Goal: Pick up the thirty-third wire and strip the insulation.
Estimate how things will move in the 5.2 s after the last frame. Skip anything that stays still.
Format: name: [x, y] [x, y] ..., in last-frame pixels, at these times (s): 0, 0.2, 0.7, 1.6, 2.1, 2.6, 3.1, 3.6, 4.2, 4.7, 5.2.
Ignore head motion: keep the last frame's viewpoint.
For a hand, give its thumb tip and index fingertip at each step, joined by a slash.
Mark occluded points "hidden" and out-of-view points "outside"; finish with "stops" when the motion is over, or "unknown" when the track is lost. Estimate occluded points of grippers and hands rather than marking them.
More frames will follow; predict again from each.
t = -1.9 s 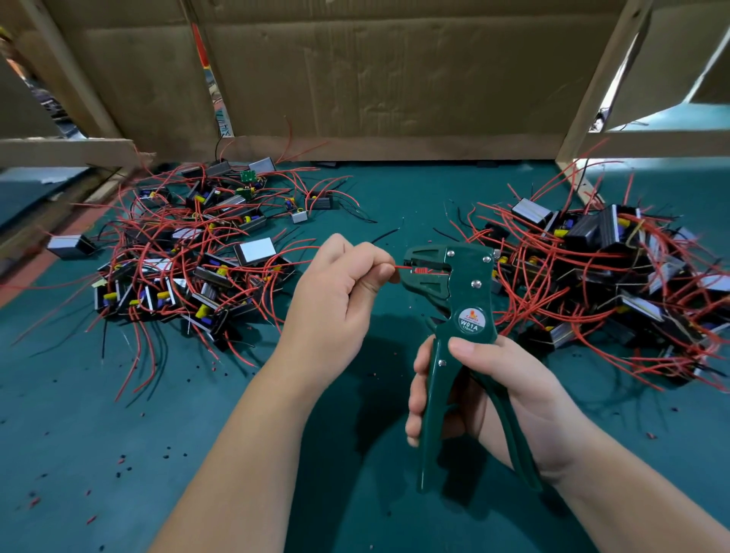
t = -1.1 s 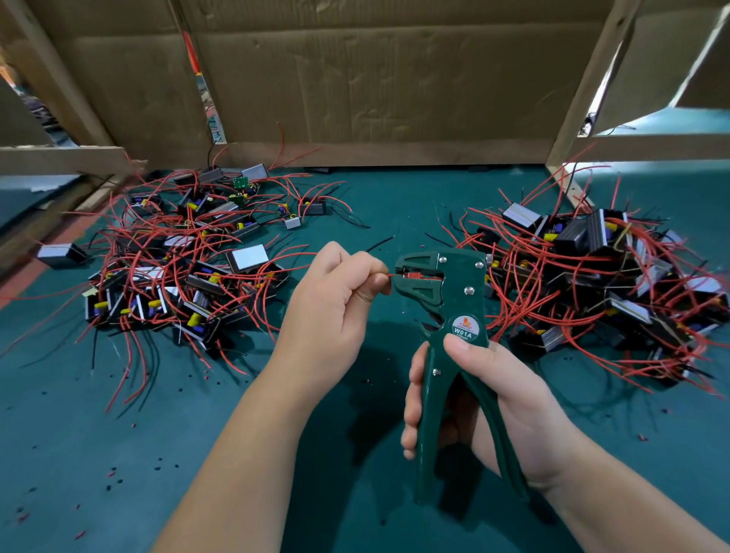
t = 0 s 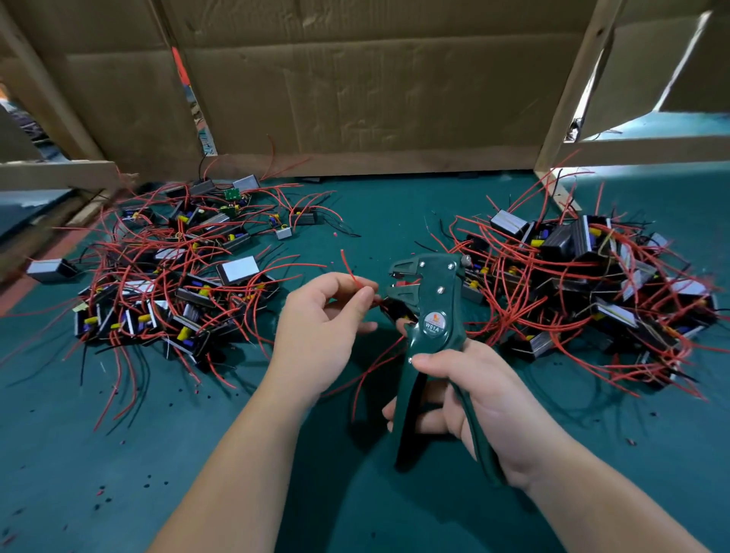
green wire stripper: [433, 331] [435, 334] [524, 275] [532, 297] [504, 298] [471, 310] [469, 309] [493, 300] [521, 292] [522, 291] [482, 303]
black module with red wires: [394, 308] [378, 300] [473, 275] hidden hidden [560, 336] stops
black module with red wires: [238, 270] [238, 270] [238, 270] [267, 272] [300, 264] [345, 287] [408, 304] [443, 307] [469, 292] [466, 291] [434, 301]
left hand: [367, 290]/[376, 290] [344, 277]/[351, 281] [317, 282]/[300, 252] [258, 303]/[256, 261] [288, 280]/[244, 210] [324, 293]/[283, 204] [374, 325]/[366, 217] [349, 321]/[389, 292] [312, 298]/[269, 252] [305, 289]/[274, 225] [430, 297]/[422, 289]
right hand: [406, 366]/[383, 347] [413, 372]/[380, 348] [477, 319]/[466, 276] [496, 307]/[489, 304] [494, 314]/[444, 277] [467, 339]/[413, 298] [467, 340]/[408, 283] [487, 334]/[438, 300] [517, 309]/[469, 286] [522, 306]/[461, 258] [491, 329]/[424, 297]

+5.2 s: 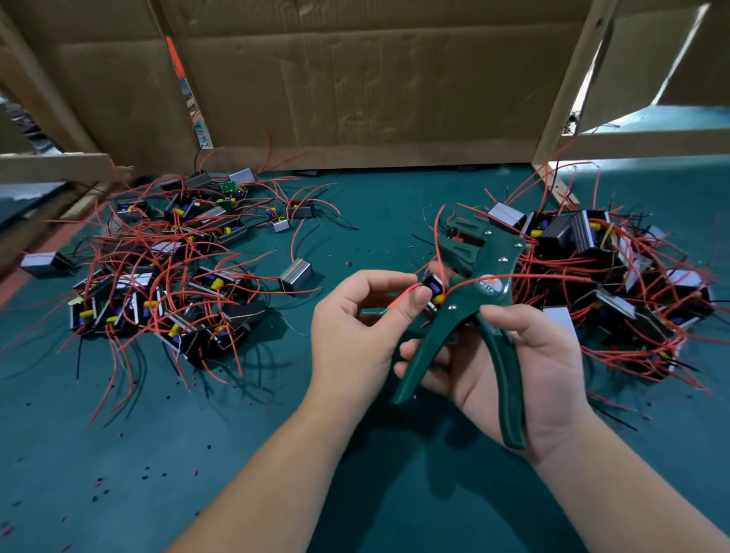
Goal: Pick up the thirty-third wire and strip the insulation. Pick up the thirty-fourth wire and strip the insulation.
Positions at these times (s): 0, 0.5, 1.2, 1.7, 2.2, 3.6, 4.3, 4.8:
green wire stripper: [479, 294] [451, 311] [449, 314] [491, 282] [478, 290] [436, 328] [445, 328] [450, 320]
black module with red wires: [431, 292] [347, 296] [348, 321] [365, 339] [365, 346] [315, 294] [329, 299] [319, 306]
left hand: [427, 289]/[419, 281] [338, 251]/[357, 247] [354, 252]/[357, 263] [405, 303]/[402, 311] [411, 310]/[407, 318] [359, 276]/[366, 267] [367, 289]/[376, 287] [364, 299]/[366, 302]
right hand: [488, 320]/[421, 289] [453, 295]/[406, 328] [455, 302]/[401, 327] [502, 317]/[425, 270] [466, 336]/[400, 296] [411, 378]/[388, 373] [405, 349]/[407, 383] [442, 343]/[402, 359]

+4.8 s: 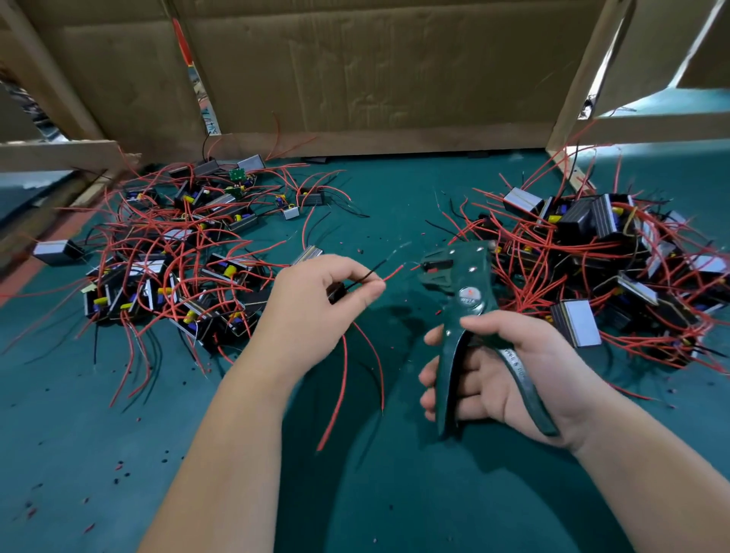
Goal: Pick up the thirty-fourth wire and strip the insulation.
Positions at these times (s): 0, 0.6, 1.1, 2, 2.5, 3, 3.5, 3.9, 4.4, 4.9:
green wire stripper: [470, 306] [460, 311] [459, 314] [479, 291] [464, 296] [527, 265] [507, 271] [521, 264] [493, 287] [475, 291]
black module with red wires: [335, 292] [324, 276] [327, 279] [343, 289] [373, 305] [491, 238] hidden hidden hidden hidden
black module with red wires: [307, 258] [307, 258] [307, 258] [307, 258] [307, 258] [308, 264] [405, 266] [446, 274] [411, 310] [362, 317]
left hand: [380, 285]/[383, 289] [374, 259]/[381, 257] [378, 263]/[384, 257] [357, 259]/[369, 240] [353, 223]/[396, 235] [355, 280]/[339, 265] [400, 290]/[417, 281] [276, 224]/[269, 206] [384, 244]/[403, 238] [375, 244]/[385, 247]
right hand: [463, 328]/[420, 345] [471, 344]/[409, 364] [442, 334]/[413, 371] [477, 295]/[423, 327] [474, 316]/[375, 314] [486, 295]/[473, 273] [514, 301]/[425, 270] [515, 298]/[434, 261] [495, 327]/[404, 300] [480, 327]/[402, 307]

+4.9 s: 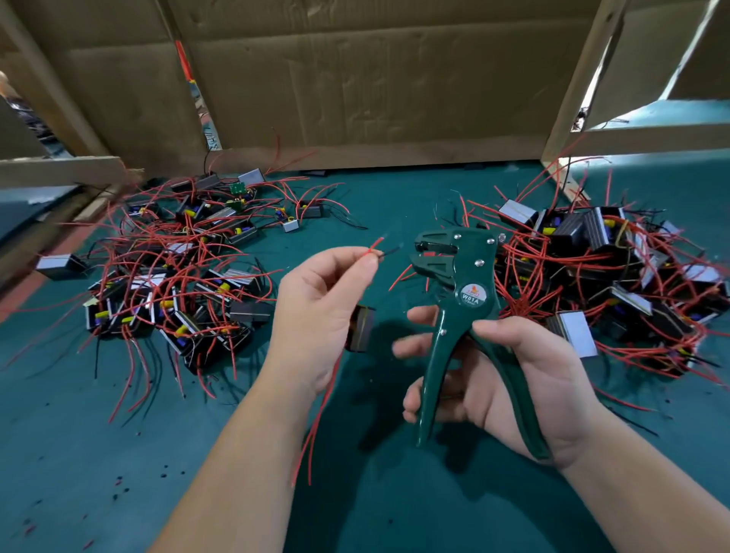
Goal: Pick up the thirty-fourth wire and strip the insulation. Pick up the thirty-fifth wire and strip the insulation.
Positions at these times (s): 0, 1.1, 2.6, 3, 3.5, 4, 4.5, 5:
green wire stripper: [469, 304] [464, 320] [451, 331] [478, 310] [438, 326] [518, 284] [456, 312] [471, 314]
black module with red wires: [359, 330] hidden hidden hidden [399, 319] [482, 288] [493, 296] [506, 304]
black module with red wires: [251, 312] [251, 312] [251, 312] [251, 312] [251, 312] [275, 296] [298, 281] [319, 268]
left hand: [372, 257]/[382, 260] [385, 269]/[391, 252] [348, 299]/[374, 304] [361, 305]/[388, 268] [387, 300]/[386, 259] [309, 310]/[290, 265] [321, 259]/[219, 198] [293, 262]/[279, 193]
right hand: [474, 340]/[398, 320] [451, 312]/[419, 375] [434, 337]/[409, 383] [457, 298]/[439, 351] [450, 353]/[368, 356] [504, 323]/[448, 289] [472, 335]/[390, 320] [462, 326]/[423, 336]

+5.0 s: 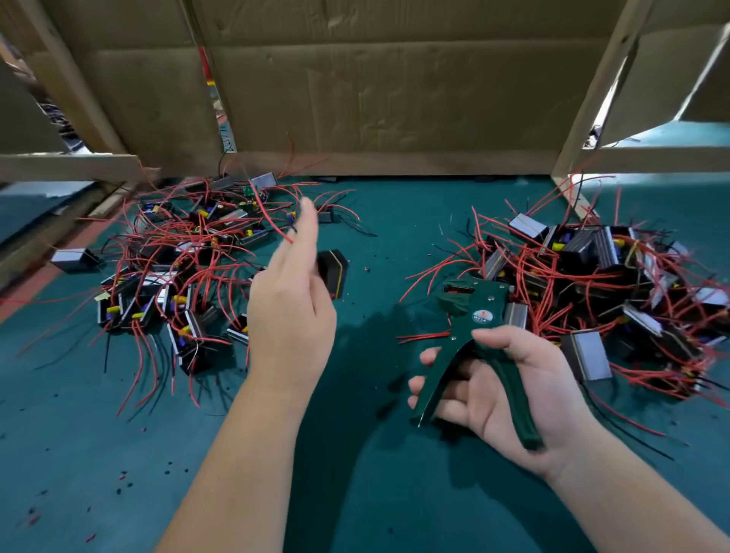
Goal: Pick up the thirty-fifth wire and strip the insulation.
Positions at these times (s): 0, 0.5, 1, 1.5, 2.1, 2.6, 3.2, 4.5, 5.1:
green wire stripper: [479, 326] [498, 309] [482, 315] [473, 319] [480, 319] [475, 327] [502, 308] [458, 331] [467, 338]
black module with red wires: [331, 274] [387, 283] [384, 338] [377, 342] [380, 343] [366, 343] hidden hidden hidden
left hand: [305, 267]/[295, 199] [382, 273]/[389, 209] [390, 270]/[399, 276] [362, 264]/[379, 266] [403, 284]/[418, 282] [393, 276]/[398, 285] [424, 301]/[423, 311] [388, 279]/[391, 283] [388, 274]/[395, 275]
right hand: [470, 338]/[431, 346] [506, 349]/[431, 307] [492, 355]/[414, 326] [485, 357]/[404, 334] [494, 356]/[411, 334] [496, 360]/[403, 348] [503, 351]/[425, 301] [468, 373]/[390, 352] [463, 339]/[413, 376]

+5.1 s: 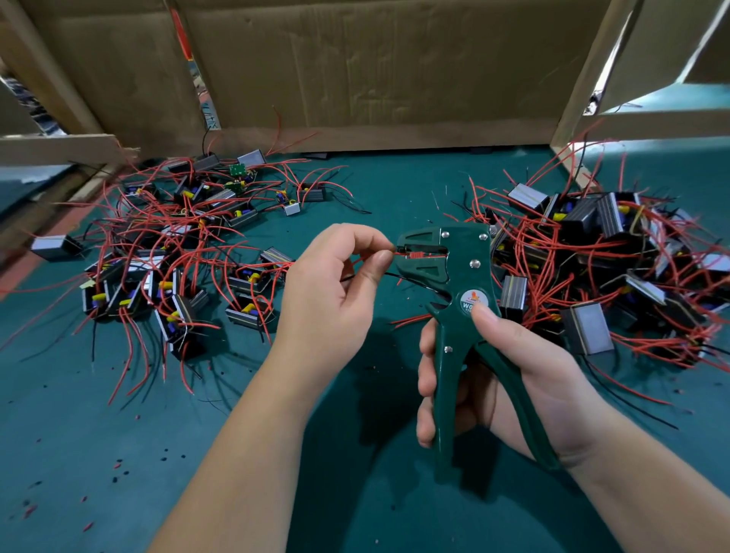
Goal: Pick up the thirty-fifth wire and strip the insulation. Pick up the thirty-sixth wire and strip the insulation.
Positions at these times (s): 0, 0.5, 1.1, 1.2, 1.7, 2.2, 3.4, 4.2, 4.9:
green wire stripper: [469, 311] [477, 311] [483, 297] [473, 302] [466, 312] [475, 311] [588, 242] [549, 254] [516, 269]
black module with red wires: [276, 260] [276, 260] [276, 260] [276, 260] [276, 260] [276, 260] [280, 262] [316, 278] [456, 259]
left hand: [383, 249]/[391, 249] [395, 278]/[405, 286] [384, 256]/[391, 255] [383, 255]/[387, 251] [386, 257]/[390, 258] [380, 253]/[397, 248] [277, 270]/[262, 228] [293, 277]/[316, 279] [400, 323]/[457, 268]
right hand: [464, 313]/[412, 353] [473, 291]/[426, 357] [483, 295]/[426, 320] [474, 313]/[416, 332] [468, 334]/[411, 350] [459, 301]/[430, 354] [562, 249]/[534, 250] [547, 253]/[501, 253] [534, 297]/[438, 264]

